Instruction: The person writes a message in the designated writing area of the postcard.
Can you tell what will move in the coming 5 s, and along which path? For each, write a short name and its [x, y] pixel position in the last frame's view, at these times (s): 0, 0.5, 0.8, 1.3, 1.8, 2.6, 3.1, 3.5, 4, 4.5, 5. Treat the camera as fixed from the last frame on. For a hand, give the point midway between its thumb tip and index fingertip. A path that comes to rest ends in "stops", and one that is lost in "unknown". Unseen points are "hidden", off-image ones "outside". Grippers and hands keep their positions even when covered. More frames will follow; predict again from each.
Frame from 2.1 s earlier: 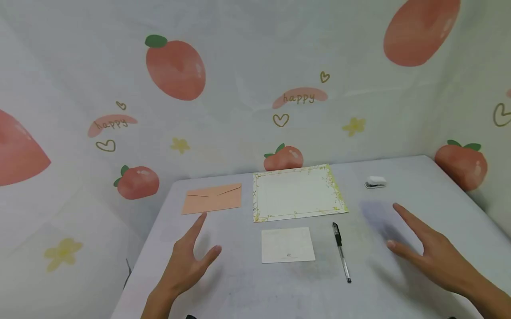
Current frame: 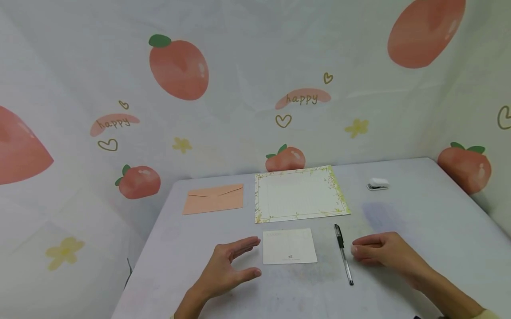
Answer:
clear pen with black grip: [344, 255] [344, 256] [343, 257] [340, 257] [326, 268] [318, 263] [317, 260] [319, 264] [319, 268] [321, 273] [346, 259]
pen cap with black clip: [338, 231] [337, 231] [335, 232] [323, 232] [298, 252] [282, 262] [285, 263] [287, 265] [288, 270] [289, 273] [272, 255]
left hand: [257, 257] [265, 258] [269, 258] [276, 261] [289, 257] [291, 264] [294, 268] [297, 272] [296, 276] [295, 279] [276, 264]
right hand: [353, 250] [340, 254] [339, 256] [334, 256] [316, 266] [315, 263] [307, 261] [305, 264] [305, 268] [307, 274] [324, 261]

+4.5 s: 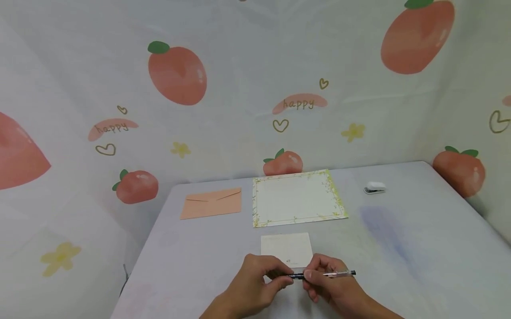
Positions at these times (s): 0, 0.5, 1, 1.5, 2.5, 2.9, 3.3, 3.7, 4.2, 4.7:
clear pen with black grip: [319, 276] [343, 261] [347, 255] [346, 255] [342, 256] [343, 256] [348, 255] [348, 248] [326, 235] [307, 228]
pen cap with black clip: [287, 276] [270, 259] [268, 267] [256, 256] [231, 251] [229, 251] stops
left hand: [293, 283] [274, 267] [271, 272] [259, 261] [230, 251] [228, 253] [226, 252] [243, 247] [259, 254] [264, 259]
right hand: [305, 278] [322, 264] [329, 255] [329, 256] [325, 257] [326, 257] [330, 256] [330, 249] [307, 236] [287, 227]

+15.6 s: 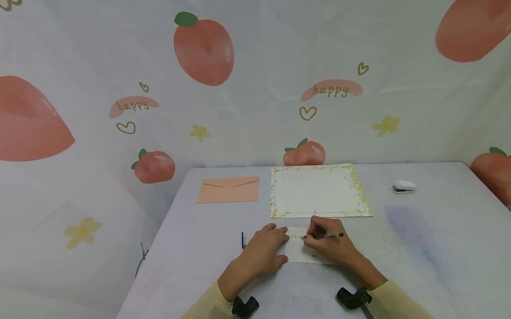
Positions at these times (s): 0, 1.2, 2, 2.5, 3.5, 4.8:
clear pen with black grip: [322, 236] [324, 236] [326, 236] [330, 235] [328, 236] [333, 230]
right hand: [308, 239] [310, 239] [312, 239] [315, 237] [314, 239] [317, 230]

